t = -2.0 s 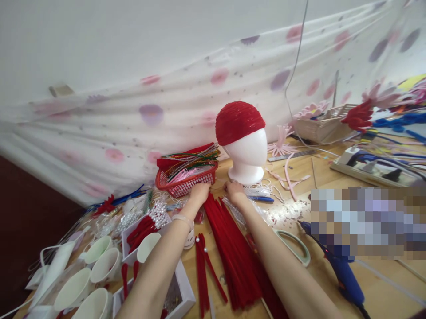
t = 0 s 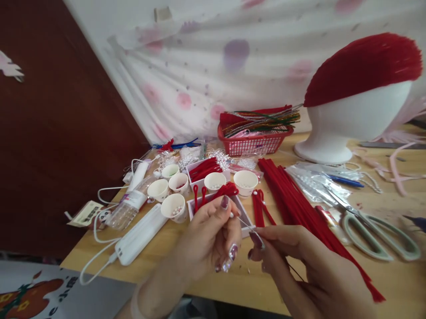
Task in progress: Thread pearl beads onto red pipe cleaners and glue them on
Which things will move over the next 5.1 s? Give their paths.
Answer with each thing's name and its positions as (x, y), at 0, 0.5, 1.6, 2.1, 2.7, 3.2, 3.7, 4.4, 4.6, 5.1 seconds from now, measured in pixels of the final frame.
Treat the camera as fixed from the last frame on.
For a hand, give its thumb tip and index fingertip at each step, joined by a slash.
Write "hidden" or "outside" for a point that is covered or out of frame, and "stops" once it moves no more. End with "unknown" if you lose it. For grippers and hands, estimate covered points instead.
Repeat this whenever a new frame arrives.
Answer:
small pearl bead: (231, 214) (234, 215) (220, 202) (218, 209) (217, 209) (237, 221) (248, 228) (244, 234) (245, 236) (245, 240)
thin silver wire: (254, 233) (254, 230) (248, 221) (228, 222) (226, 220) (233, 217) (252, 233) hidden hidden hidden
left hand: (230, 197)/(239, 220) (234, 202)/(238, 233) (224, 188)/(228, 204) (218, 191)/(243, 187) (217, 193)/(241, 187) (220, 197)/(229, 195) (255, 232)/(254, 226) (246, 233)/(251, 227) (244, 231)/(254, 227) (242, 236)/(254, 230)
right hand: (259, 244)/(255, 242) (258, 242)/(254, 243) (263, 233)/(257, 230) (241, 244)/(237, 247) (235, 238)/(233, 242) (241, 229)/(236, 231) (250, 231)/(247, 233) (247, 235)/(244, 237) stops

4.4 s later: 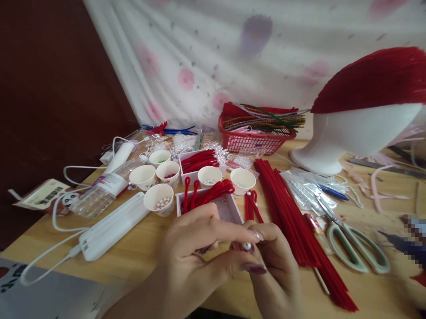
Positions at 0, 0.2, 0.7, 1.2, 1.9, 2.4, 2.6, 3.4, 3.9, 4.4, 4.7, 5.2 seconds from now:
folded red pipe cleaner: (258, 212) (258, 212) (258, 212) (258, 212) (258, 212) (272, 228) (274, 237) (304, 262) (298, 262) (286, 272) (283, 285) (268, 274)
large pearl bead: hidden hidden hidden hidden hidden hidden (265, 205) (273, 220) (274, 220) (280, 232) (286, 229) (304, 191)
small pearl bead: (248, 246) (249, 249) (249, 255) (234, 250) (234, 220) (241, 216) (234, 218) (251, 223) hidden hidden hidden (275, 240)
left hand: (256, 250)/(262, 242) (251, 246)/(267, 244) (249, 252)/(266, 247) (233, 249)/(250, 246) (245, 224)/(236, 218) (251, 220)/(237, 215) (244, 211)/(231, 222) (267, 218)/(248, 232) (286, 219)/(266, 231) (286, 243)/(264, 253) (288, 265)/(272, 270) (281, 256)/(264, 261)
right hand: (248, 246)/(244, 248) (247, 245)/(244, 248) (246, 247)/(242, 251) (254, 241)/(247, 246) (294, 188)/(299, 192) (252, 195)/(255, 192) (265, 194)/(266, 199) (267, 205)/(259, 200) (269, 211)/(273, 199) (279, 235)/(272, 232) (287, 228)/(277, 230) (299, 192)/(293, 190)

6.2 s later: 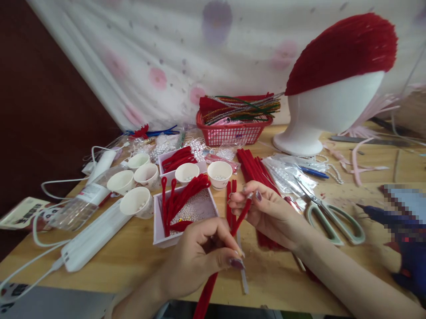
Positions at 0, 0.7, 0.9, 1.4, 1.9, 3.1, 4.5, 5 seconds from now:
folded red pipe cleaner: (220, 261) (208, 273) (207, 272) (197, 273) (206, 277) (211, 271) (256, 258) (255, 256)
large pearl bead: (252, 195) (239, 210) (238, 211) (235, 214) (232, 217) (230, 212) (221, 218) (222, 221)
left hand: (247, 254)/(236, 257) (251, 241)/(238, 245) (251, 241)/(241, 249) (238, 228)/(234, 238) (245, 235)/(243, 241) (244, 233)/(241, 247) (218, 203)/(219, 213) (219, 205)/(219, 214)
right hand: (255, 196)/(248, 193) (238, 211)/(238, 207) (238, 209)/(236, 207) (237, 211)/(235, 209) (231, 219)/(224, 202) (229, 213)/(226, 210) (224, 223)/(228, 242) (226, 225)/(228, 241)

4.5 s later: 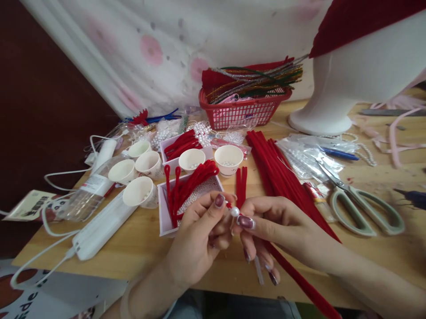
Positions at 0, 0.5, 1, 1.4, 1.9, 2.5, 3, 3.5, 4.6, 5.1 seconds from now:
folded red pipe cleaner: (283, 262) (283, 260) (294, 261) (281, 252) (282, 254) (282, 256) (275, 263) (275, 231) (254, 221) (277, 260)
large pearl bead: (235, 212) (236, 215) (240, 218) (235, 216) (239, 217) (231, 208) (232, 208) (303, 171) (263, 184) (266, 204)
small pearl bead: hidden hidden hidden hidden hidden hidden hidden (234, 219) hidden (213, 202)
left hand: (231, 194)/(231, 205) (232, 197)/(232, 207) (234, 208)/(238, 211) (235, 204)/(234, 210) (236, 207)/(239, 212) (241, 210)/(243, 207) (238, 208)/(244, 206) (246, 221)/(241, 249) (255, 221)/(253, 215) (214, 189)/(229, 196)
right hand: (239, 219)/(244, 239) (242, 220)/(243, 238) (244, 222)/(245, 240) (240, 223)/(240, 242) (240, 220)/(243, 241) (242, 218)/(247, 238) (241, 221)/(245, 243) (295, 185)/(286, 194) (253, 186)/(243, 195) (263, 212)/(268, 239)

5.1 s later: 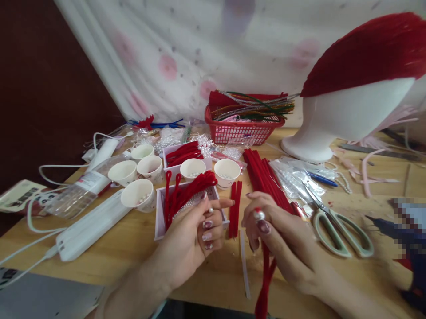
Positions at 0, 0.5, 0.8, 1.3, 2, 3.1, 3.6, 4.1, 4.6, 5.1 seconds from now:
folded red pipe cleaner: (266, 266) (277, 273) (282, 276) (290, 273) (292, 278) (301, 279) (284, 264) (278, 267) (271, 270) (266, 269)
large pearl bead: (260, 215) (242, 222) (245, 226) (247, 230) (244, 236) (245, 244) (235, 237) (234, 234) (236, 220) (238, 220)
small pearl bead: (210, 210) (221, 207) (224, 210) (229, 219) (233, 230) (239, 243) (227, 235) (230, 233) (233, 214) (234, 213)
left hand: (213, 198)/(226, 206) (225, 207)/(224, 204) (231, 213)/(224, 204) (237, 218)/(229, 218) (236, 229)/(239, 227) (237, 242)/(241, 244) (228, 236)/(240, 233) (227, 234)/(243, 228) (240, 213)/(238, 212) (241, 213)/(241, 213)
right hand: (257, 222)/(259, 248) (245, 230)/(265, 258) (247, 233)/(269, 260) (252, 234)/(268, 271) (246, 243)/(269, 271) (248, 246)/(267, 268) (243, 244)/(244, 267) (240, 240)/(234, 259) (238, 232)/(248, 259) (236, 236)/(249, 258)

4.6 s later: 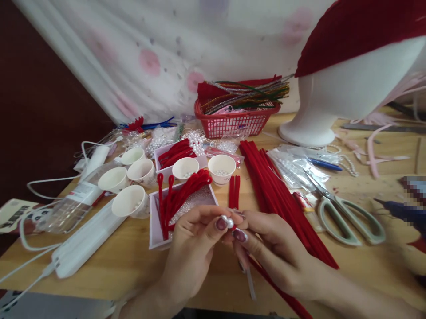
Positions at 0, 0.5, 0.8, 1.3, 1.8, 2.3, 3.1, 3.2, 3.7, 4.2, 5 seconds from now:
folded red pipe cleaner: (270, 280) (265, 278) (262, 275) (256, 278) (252, 282) (253, 282) (260, 281) (264, 285) (274, 295) (266, 279) (268, 285)
large pearl bead: (230, 223) (232, 223) (229, 218) (238, 240) (244, 251) (243, 245) (233, 232) (231, 232) (229, 235) (231, 238) (235, 243)
small pearl bead: (224, 218) (226, 217) (223, 213) (231, 239) hidden hidden (225, 225) (223, 225) (219, 228) (193, 213) (216, 228)
thin silver wire: hidden hidden hidden hidden hidden hidden hidden hidden hidden (207, 220) (226, 230)
left hand: (232, 217)/(230, 215) (233, 216)/(234, 216) (229, 214)/(231, 213) (242, 244)/(245, 237) (245, 256)/(247, 249) (242, 248)/(250, 240) (226, 224)/(231, 220) (227, 223)/(228, 221) (228, 228)/(223, 226) (201, 212)/(196, 210) (223, 227)/(217, 223)
right hand: (233, 237)/(246, 265) (232, 240)/(248, 263) (231, 231)/(238, 257) (236, 243)/(240, 264) (238, 245)/(250, 264) (238, 242)/(247, 260) (236, 244)/(237, 264) (236, 244)/(239, 266) (237, 247)/(254, 269) (239, 251)/(257, 273) (248, 255)/(263, 287)

